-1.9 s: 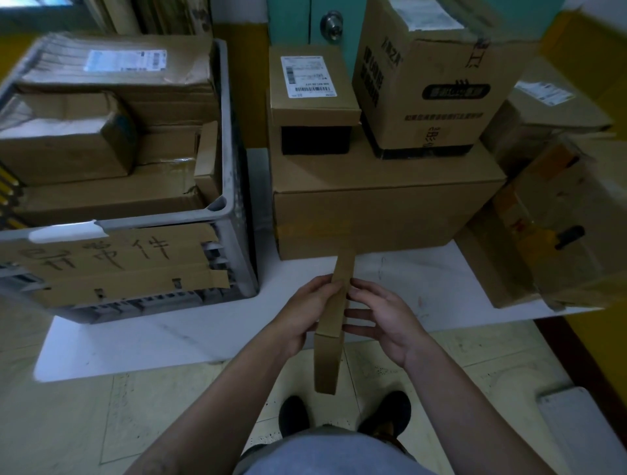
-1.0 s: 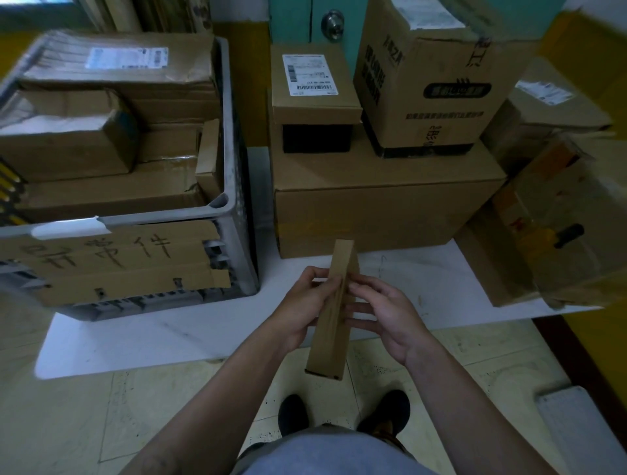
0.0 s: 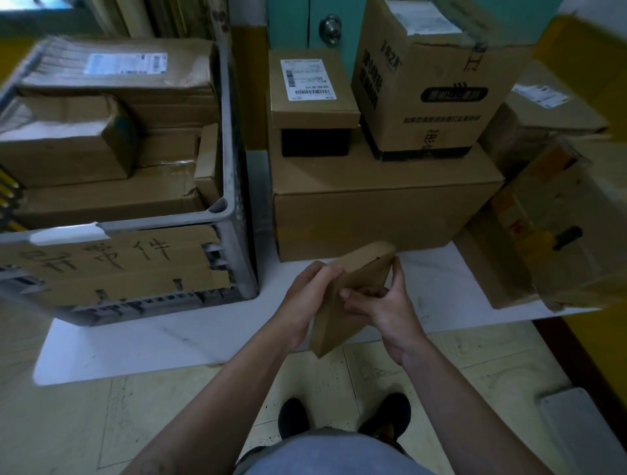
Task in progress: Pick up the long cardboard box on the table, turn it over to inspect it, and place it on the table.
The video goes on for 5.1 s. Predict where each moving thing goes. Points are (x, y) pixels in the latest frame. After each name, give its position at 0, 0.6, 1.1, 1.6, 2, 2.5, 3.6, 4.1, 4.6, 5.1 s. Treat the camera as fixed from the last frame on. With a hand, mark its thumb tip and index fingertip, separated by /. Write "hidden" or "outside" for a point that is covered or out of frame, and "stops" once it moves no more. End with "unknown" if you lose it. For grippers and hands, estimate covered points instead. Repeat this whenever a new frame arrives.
flat cardboard box with scribbled label: (349, 297) (360, 298) (358, 281) (357, 279) (355, 278) (358, 284) (359, 294) (359, 289) (355, 283) (359, 279)
left hand: (340, 263)/(345, 277) (349, 268)/(344, 269) (347, 287)/(343, 271) (350, 283)/(340, 273) (345, 289)/(334, 279) (346, 291)/(343, 272) (328, 293)/(339, 271) (315, 297)/(319, 278) (322, 289)/(319, 267) (328, 286)/(325, 278)
right hand: (339, 294)/(383, 251) (376, 264)/(394, 263) (378, 263)/(389, 249) (370, 264)/(384, 250) (361, 281)/(386, 245) (362, 288)/(360, 249) (373, 299)/(376, 269) (371, 299)/(393, 277) (363, 287)/(386, 258) (371, 275)/(411, 240)

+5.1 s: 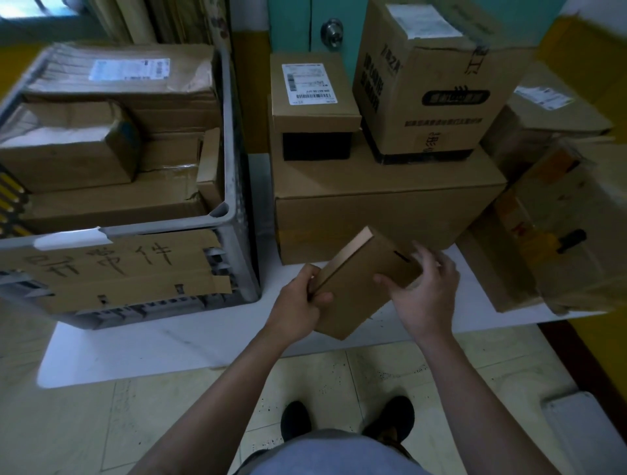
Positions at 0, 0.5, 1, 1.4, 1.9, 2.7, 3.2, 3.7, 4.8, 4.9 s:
flat cardboard box with scribbled label: (361, 282) (361, 281) (367, 280) (362, 286) (348, 286) (354, 280) (355, 275) (355, 290) (364, 299) (371, 300)
left hand: (330, 289)/(327, 281) (327, 294)/(324, 285) (339, 303)/(345, 280) (335, 300)/(332, 278) (330, 287)/(326, 264) (323, 280)/(318, 266) (318, 270)/(320, 268) (326, 276)/(317, 256) (320, 267)/(335, 259) (329, 283)/(333, 265)
right hand: (373, 278)/(412, 243) (379, 282)/(410, 252) (378, 290)/(417, 259) (372, 294)/(395, 269) (366, 290)/(378, 256) (378, 285)/(380, 265) (373, 273)/(379, 266) (386, 278)/(396, 257) (395, 282)/(394, 277) (398, 284)/(394, 282)

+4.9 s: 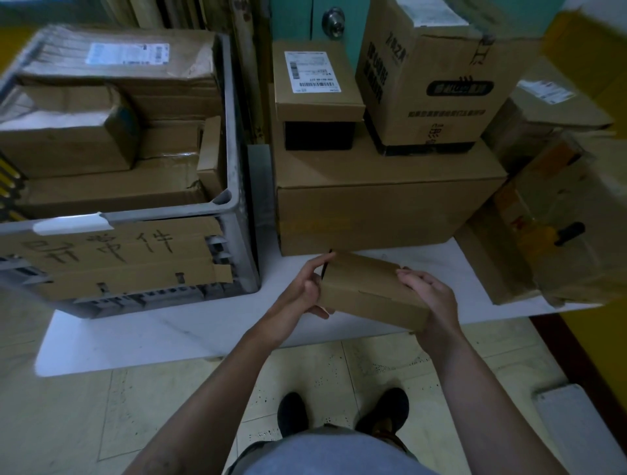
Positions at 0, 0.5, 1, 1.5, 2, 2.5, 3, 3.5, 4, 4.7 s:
flat cardboard box with scribbled label: (372, 290) (371, 286) (359, 267) (351, 272) (343, 275) (346, 267) (345, 283) (347, 285) (349, 289) (356, 280)
left hand: (332, 272)/(335, 256) (327, 267)/(335, 267) (328, 264)/(323, 265) (313, 257)/(317, 261) (315, 253)/(315, 263) (331, 270)/(317, 259) (304, 259)/(314, 270) (307, 263)/(318, 265) (312, 266)/(326, 276) (310, 268)/(331, 275)
right hand: (399, 274)/(395, 273) (408, 258)/(384, 269) (386, 256)/(383, 263) (383, 262)/(380, 254) (373, 273)/(372, 262) (377, 265)/(377, 256) (375, 271)/(377, 257) (378, 271)/(375, 261) (379, 275)/(373, 269) (395, 265)/(376, 270)

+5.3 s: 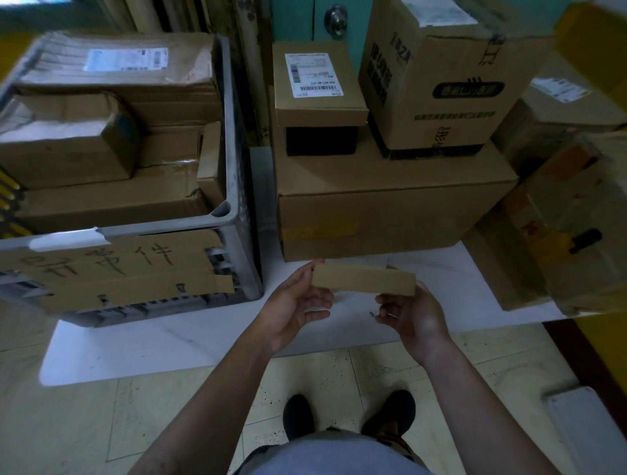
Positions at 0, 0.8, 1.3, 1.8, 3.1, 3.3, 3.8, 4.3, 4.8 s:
flat cardboard box with scribbled label: (363, 279) (362, 283) (360, 288) (355, 291) (362, 293) (363, 286) (362, 296) (423, 272) (459, 302)
left hand: (315, 271)/(327, 264) (314, 271)/(326, 275) (314, 268)/(324, 282) (312, 265)/(314, 293) (298, 270)/(319, 266) (307, 289)/(319, 269) (318, 276)/(326, 273) (355, 269)/(355, 263) (408, 239)/(407, 236)
right hand: (401, 282)/(386, 272) (400, 291)/(387, 282) (390, 293)/(382, 280) (387, 292)/(382, 285) (403, 290)/(386, 277) (394, 296)/(385, 278) (401, 280)/(398, 274) (450, 291)/(458, 277) (501, 287)/(495, 273)

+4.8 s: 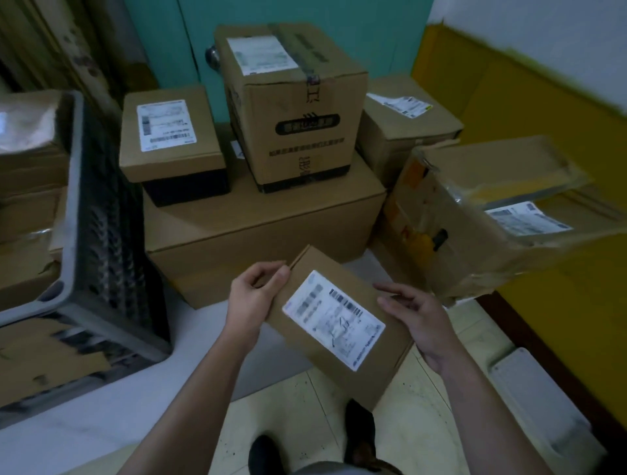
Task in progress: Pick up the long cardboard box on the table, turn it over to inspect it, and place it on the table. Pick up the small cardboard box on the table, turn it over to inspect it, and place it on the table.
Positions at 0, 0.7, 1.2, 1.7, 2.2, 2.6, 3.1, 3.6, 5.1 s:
flat cardboard box with scribbled label: (338, 323) (369, 259) (418, 193) (395, 209) (350, 312) (355, 303) (369, 296) (379, 288) (379, 288)
left hand: (289, 270)/(289, 266) (364, 257)/(333, 216) (422, 170)/(390, 140) (395, 206)/(370, 171) (346, 310)/(321, 289) (354, 318)/(350, 310) (363, 317)/(369, 297) (319, 285)/(314, 270) (149, 144)/(108, 129)
right hand: (377, 298)/(374, 284) (432, 262)/(432, 250) (499, 203)/(509, 185) (483, 223)/(489, 190) (386, 325)/(384, 295) (379, 314)/(378, 291) (381, 362)/(375, 325) (340, 301)/(339, 264) (178, 153)/(196, 126)

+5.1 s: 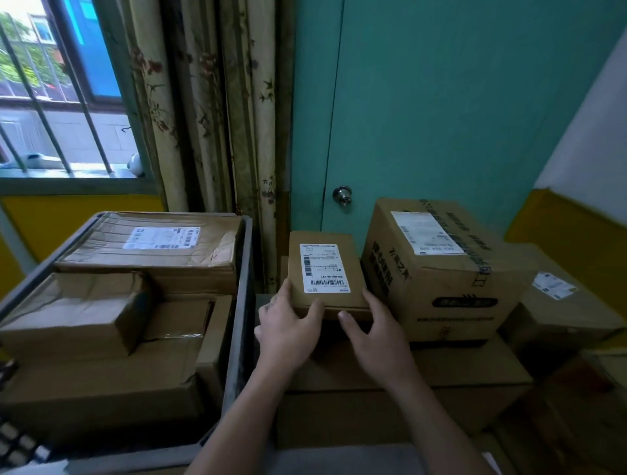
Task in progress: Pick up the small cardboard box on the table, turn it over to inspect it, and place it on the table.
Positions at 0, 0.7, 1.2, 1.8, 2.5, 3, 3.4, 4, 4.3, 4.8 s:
small cardboard box with white label: (325, 274) (361, 336) (397, 450) outside outside outside outside outside outside outside
left hand: (319, 295)/(284, 271) (339, 383)/(323, 360) outside outside outside/(308, 466) outside/(292, 464) outside/(311, 450) outside outside outside
right hand: (341, 309)/(356, 283) (413, 390)/(422, 383) outside outside outside outside outside outside outside outside

